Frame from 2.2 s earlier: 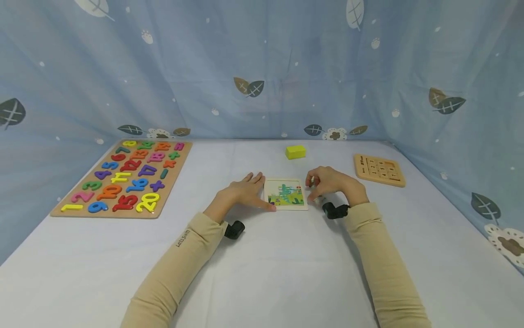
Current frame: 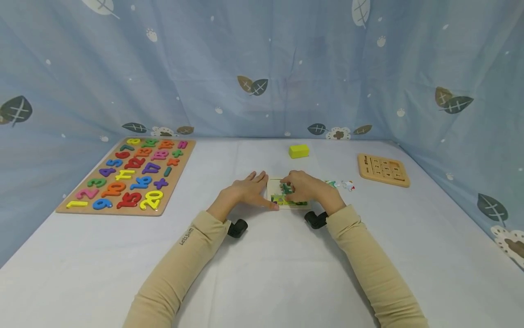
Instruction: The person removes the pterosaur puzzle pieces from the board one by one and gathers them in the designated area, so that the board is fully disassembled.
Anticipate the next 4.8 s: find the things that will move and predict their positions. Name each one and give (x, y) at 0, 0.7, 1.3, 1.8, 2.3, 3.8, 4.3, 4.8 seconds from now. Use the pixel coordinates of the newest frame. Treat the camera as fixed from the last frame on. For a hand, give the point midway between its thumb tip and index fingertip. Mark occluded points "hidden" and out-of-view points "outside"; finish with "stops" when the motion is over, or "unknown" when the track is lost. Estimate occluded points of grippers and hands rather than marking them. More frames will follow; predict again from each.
teal pterosaur body jigsaw piece: (287, 188) (288, 188) (286, 185) (284, 186) (282, 185) (331, 188) (335, 195) (335, 197)
right hand: (281, 191) (282, 193) (279, 189) (278, 190) (276, 189) (331, 191) (334, 199) (334, 200)

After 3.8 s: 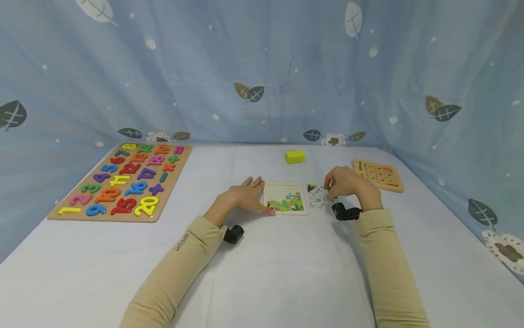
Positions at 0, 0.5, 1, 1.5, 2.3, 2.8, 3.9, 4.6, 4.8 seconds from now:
right hand: (327, 196) (330, 204) (330, 205) (330, 204) (302, 194) (284, 205) (290, 197) stops

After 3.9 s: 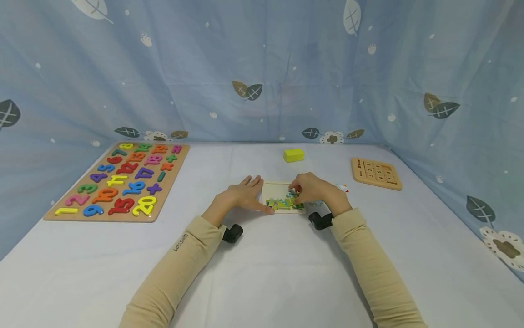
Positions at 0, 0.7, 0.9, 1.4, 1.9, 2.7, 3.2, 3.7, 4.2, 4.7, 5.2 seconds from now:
white and teal jigsaw piece: (292, 193) (293, 192) (293, 189) (305, 185) (323, 183) (340, 189) (344, 193) (344, 198) stops
right hand: (289, 196) (290, 197) (288, 194) (300, 189) (319, 188) (338, 193) (344, 197) (342, 201) (344, 202) (339, 196) (303, 189)

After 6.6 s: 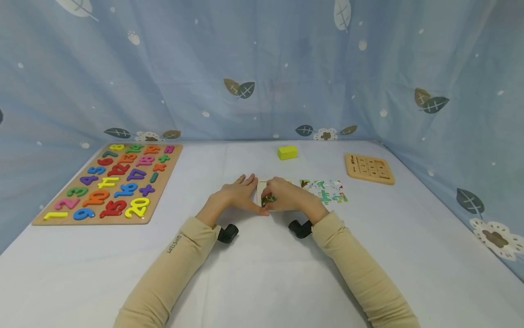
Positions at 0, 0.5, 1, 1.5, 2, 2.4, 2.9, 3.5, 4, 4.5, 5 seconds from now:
green and dark brown corner jigsaw piece: (268, 200) (267, 199) (268, 197) (267, 193) (266, 191) (267, 190) (267, 189) (282, 189) (303, 198) (310, 205) (311, 210)
right hand: (262, 206) (261, 205) (261, 205) (261, 200) (259, 196) (259, 196) (258, 194) (274, 196) (297, 205) (306, 211) (307, 214)

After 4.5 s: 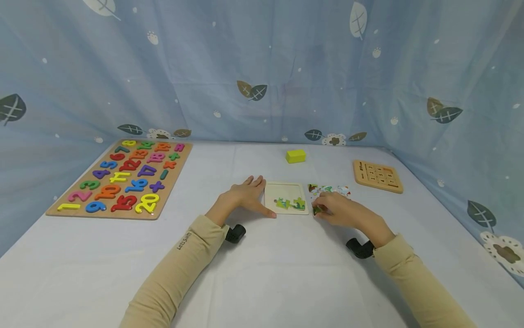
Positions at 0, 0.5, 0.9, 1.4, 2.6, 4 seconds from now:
light green edge jigsaw piece: (283, 203) (283, 203) (283, 203) (283, 203) (284, 200) (299, 195)
right hand: (314, 215) (315, 218) (315, 219) (315, 216) (280, 207) (295, 203)

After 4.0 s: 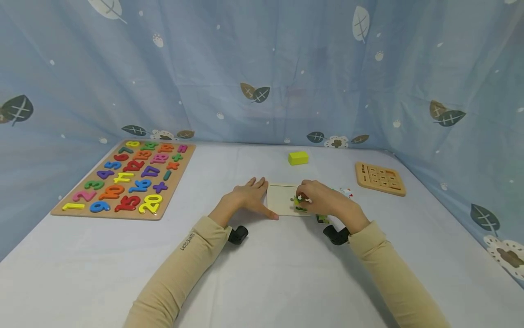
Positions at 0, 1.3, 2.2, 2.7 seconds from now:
light green edge jigsaw piece: (301, 197) (338, 214) (339, 218) (339, 220)
right hand: (297, 205) (336, 219) (336, 222) (323, 211)

